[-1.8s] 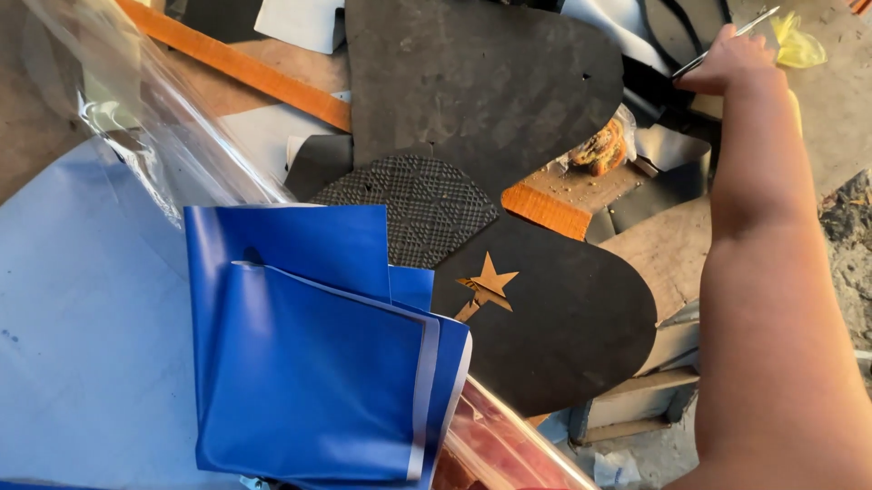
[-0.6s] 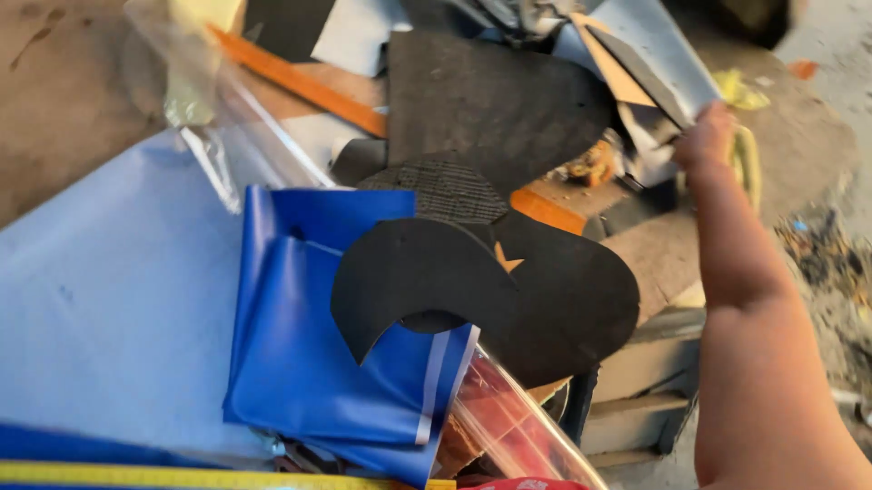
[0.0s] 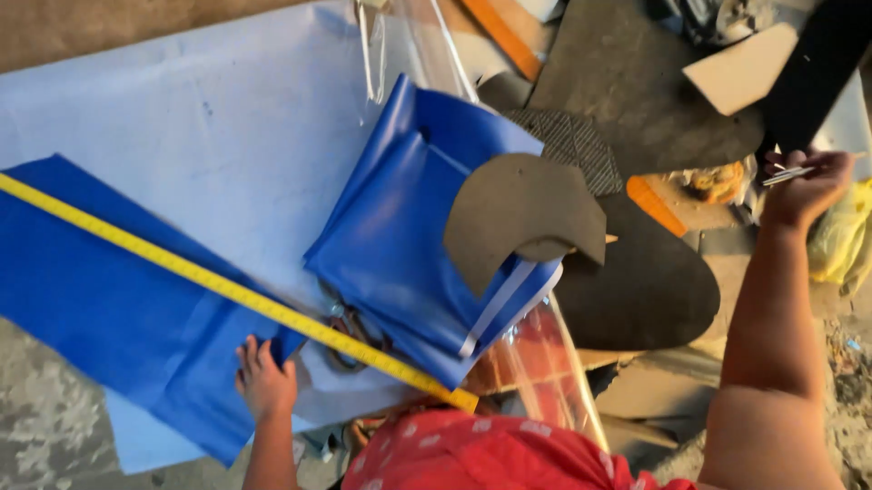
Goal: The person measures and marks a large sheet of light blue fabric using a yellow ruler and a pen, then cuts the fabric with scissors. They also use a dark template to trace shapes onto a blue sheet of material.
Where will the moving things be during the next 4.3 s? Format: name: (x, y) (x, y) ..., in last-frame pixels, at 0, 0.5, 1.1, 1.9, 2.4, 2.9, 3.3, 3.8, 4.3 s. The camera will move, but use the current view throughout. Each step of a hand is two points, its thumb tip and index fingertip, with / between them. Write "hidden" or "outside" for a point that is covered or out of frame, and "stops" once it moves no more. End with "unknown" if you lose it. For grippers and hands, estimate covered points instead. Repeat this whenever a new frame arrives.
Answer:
dark trapezoid template: (815, 71) (542, 167) (271, 268) (228, 302) (228, 302) (228, 302) (232, 303) (258, 284) (249, 283)
black and silver pen: (789, 174) (534, 362) (194, 399) (245, 233) (201, 362) (107, 389) (83, 370) (67, 336) (81, 327)
blue rectangular sheet: (143, 306) (121, 327) (140, 384) (124, 370) (133, 366) (76, 375) (79, 373) (86, 369) (88, 363)
long yellow ruler: (225, 286) (225, 286) (225, 286) (243, 266) (242, 313) stops
left hand: (288, 360)/(267, 338) (218, 438)/(232, 424) outside (48, 457)/(30, 452) (60, 442)/(48, 445) outside outside outside outside
right hand: (802, 158)/(815, 161) (512, 333)/(524, 349) (172, 397)/(184, 394) (234, 243)/(229, 239) (188, 381)/(186, 375) (87, 401)/(93, 388) (56, 397)/(68, 363) (49, 346)/(57, 332) (68, 336)/(66, 327)

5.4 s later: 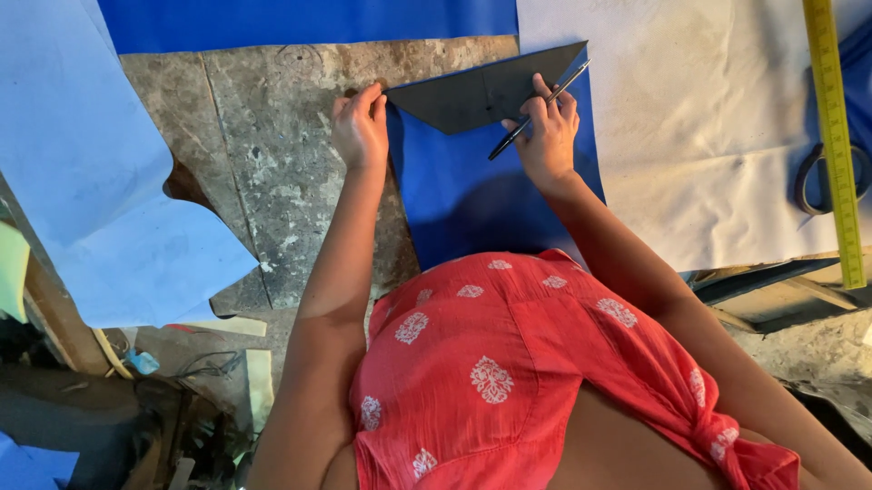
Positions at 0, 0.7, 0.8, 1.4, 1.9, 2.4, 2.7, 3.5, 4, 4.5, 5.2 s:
dark trapezoid template: (486, 94) (490, 90) (490, 89) (501, 83) (508, 81) (506, 83) (502, 83) (488, 86) (476, 90) (479, 90) (470, 142)
black and silver pen: (540, 110) (541, 108) (541, 108) (544, 101) (489, 133) (405, 114) (460, 134) (588, 106) (611, 57) (597, 118) (569, 155)
left hand: (382, 97)/(379, 86) (382, 94)/(384, 86) (381, 94)/(384, 87) (439, 73)/(473, 68) (448, 80)/(451, 68) (453, 78)/(441, 72) (459, 72)/(431, 80) (460, 78)/(467, 60) (446, 79)/(457, 78) (428, 110)/(447, 63) (397, 177)/(387, 141)
right hand: (506, 123)/(525, 111) (505, 119)/(527, 111) (505, 119)/(527, 111) (507, 114)/(530, 106) (466, 121)/(452, 113) (386, 106)/(375, 109) (440, 126)/(426, 126) (581, 107)/(553, 105) (605, 50)/(581, 46) (585, 97)/(572, 85) (529, 175)/(547, 148)

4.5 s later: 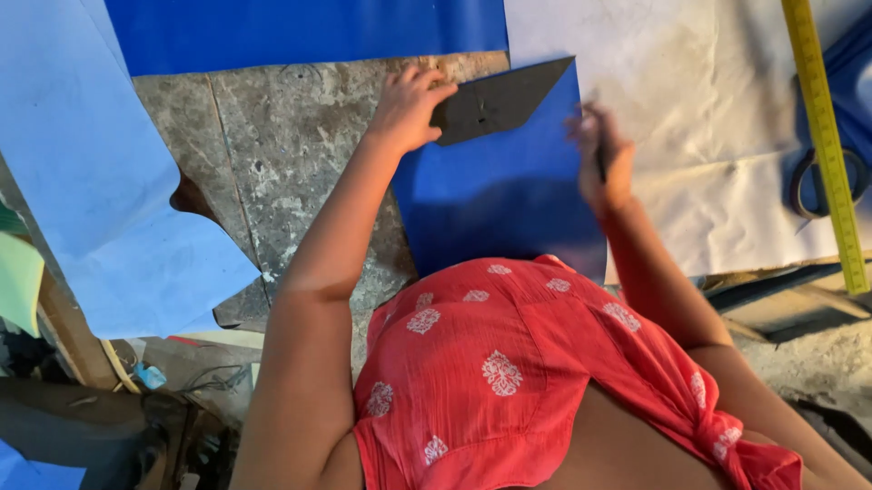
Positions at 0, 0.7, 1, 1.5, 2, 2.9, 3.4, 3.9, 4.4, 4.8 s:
dark trapezoid template: (484, 108) (474, 164) (482, 141) (478, 115) (477, 116) (478, 116) (479, 115) (477, 111) (478, 109) (481, 106)
black and silver pen: (599, 139) (574, 173) (579, 139) (580, 101) (579, 106) (579, 107) (579, 108) (583, 105) stops
left hand: (436, 133)/(454, 88) (408, 196)/(398, 163) (410, 180)/(411, 165) (406, 165)/(406, 153) (402, 162)/(404, 153) (404, 163)/(405, 151) (412, 163)/(412, 151) (503, 168)/(500, 129) (503, 162)/(500, 125) (451, 129)/(483, 112)
right hand: (587, 120)/(574, 108) (535, 192)/(553, 167) (545, 147)/(557, 141) (557, 108)/(555, 105) (550, 116)/(555, 107) (553, 117)/(557, 113) (554, 118)/(559, 115) (551, 118)/(563, 115) (558, 115)/(565, 113) (560, 114)/(568, 112)

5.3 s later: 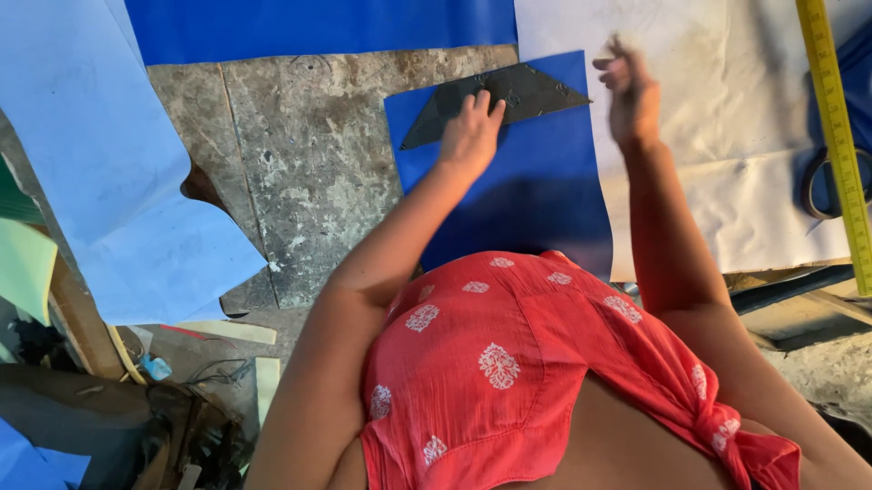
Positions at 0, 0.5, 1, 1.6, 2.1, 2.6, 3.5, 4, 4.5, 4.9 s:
dark trapezoid template: (486, 99) (485, 95) (485, 95) (493, 90) (479, 95) (483, 196) (486, 161) stops
black and silver pen: (628, 79) (578, 44) (595, 60) (405, 101) (531, 73) (550, 209) (553, 153) stops
left hand: (481, 124)/(501, 99) (490, 131)/(500, 93) (473, 130)/(501, 97) (486, 130)/(493, 109) (456, 126)/(445, 80) (438, 222)/(442, 207) (436, 183)/(431, 168) (439, 182)/(434, 167) (444, 183)/(435, 167) (450, 185)/(435, 166)
right hand: (612, 70)/(596, 55) (562, 36)/(551, 49) (556, 66)/(559, 69) (394, 110)/(405, 121) (505, 119)/(515, 70) (517, 233)/(535, 219) (515, 178)/(534, 156) stops

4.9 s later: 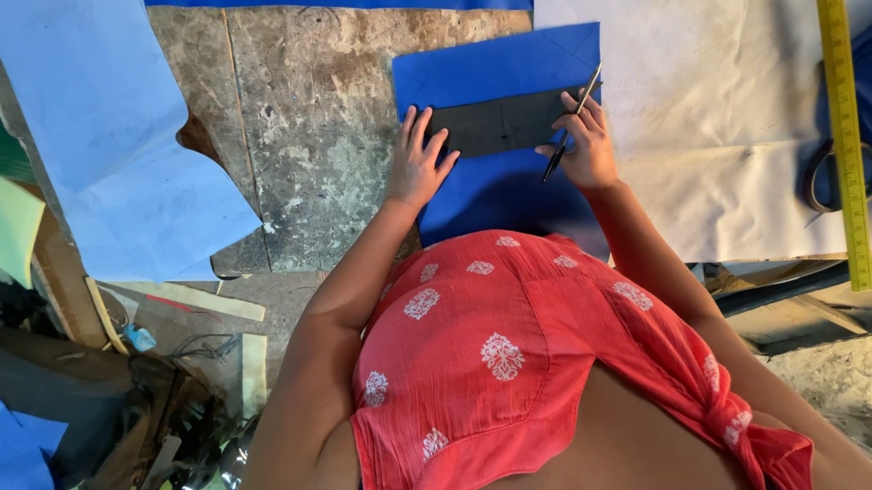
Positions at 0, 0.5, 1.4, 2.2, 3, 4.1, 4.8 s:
dark trapezoid template: (501, 124) (500, 122) (501, 121) (511, 107) (504, 110) stops
black and silver pen: (571, 124) (567, 123) (568, 103) (536, 166) (491, 163) (629, 117) (566, 161)
left hand: (460, 150)/(446, 130) (469, 154)/(446, 128) (453, 134)/(447, 130) (470, 102)/(477, 100) (454, 105)/(471, 97) (456, 91)/(502, 96) (460, 92)/(500, 94)
right hand: (532, 147)/(555, 123) (524, 144)/(551, 125) (534, 149)/(555, 112) (520, 155)/(506, 151) (474, 157)/(466, 156) (625, 113)/(600, 107) (565, 146)/(554, 157)

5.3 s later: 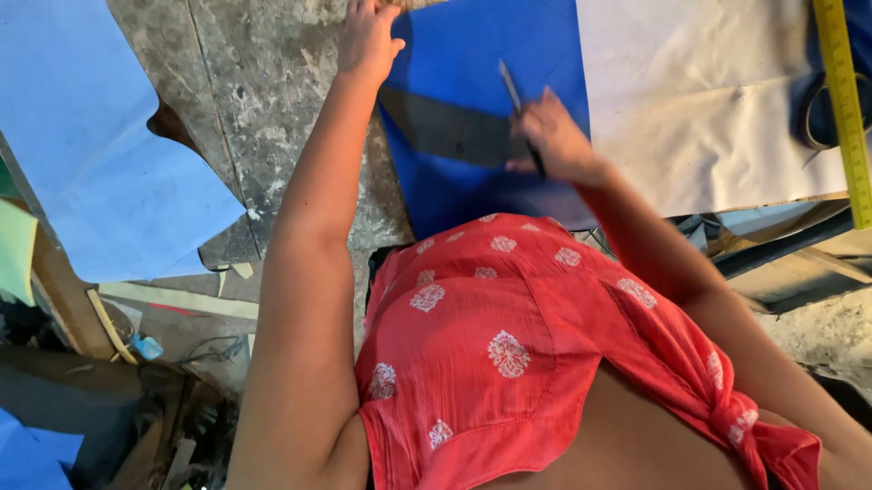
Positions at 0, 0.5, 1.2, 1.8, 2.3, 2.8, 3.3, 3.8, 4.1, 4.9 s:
dark trapezoid template: (456, 132) (521, 107) (488, 97) (473, 66) stops
black and silver pen: (522, 118) (592, 167) (585, 112) (571, 65) stops
left hand: (402, 38)/(397, 16) outside (394, 132)/(390, 104) (389, 107)/(394, 95) stops
right hand: (506, 168)/(514, 132) (560, 171)/(588, 162) (546, 125)/(568, 116) (536, 85)/(554, 74) stops

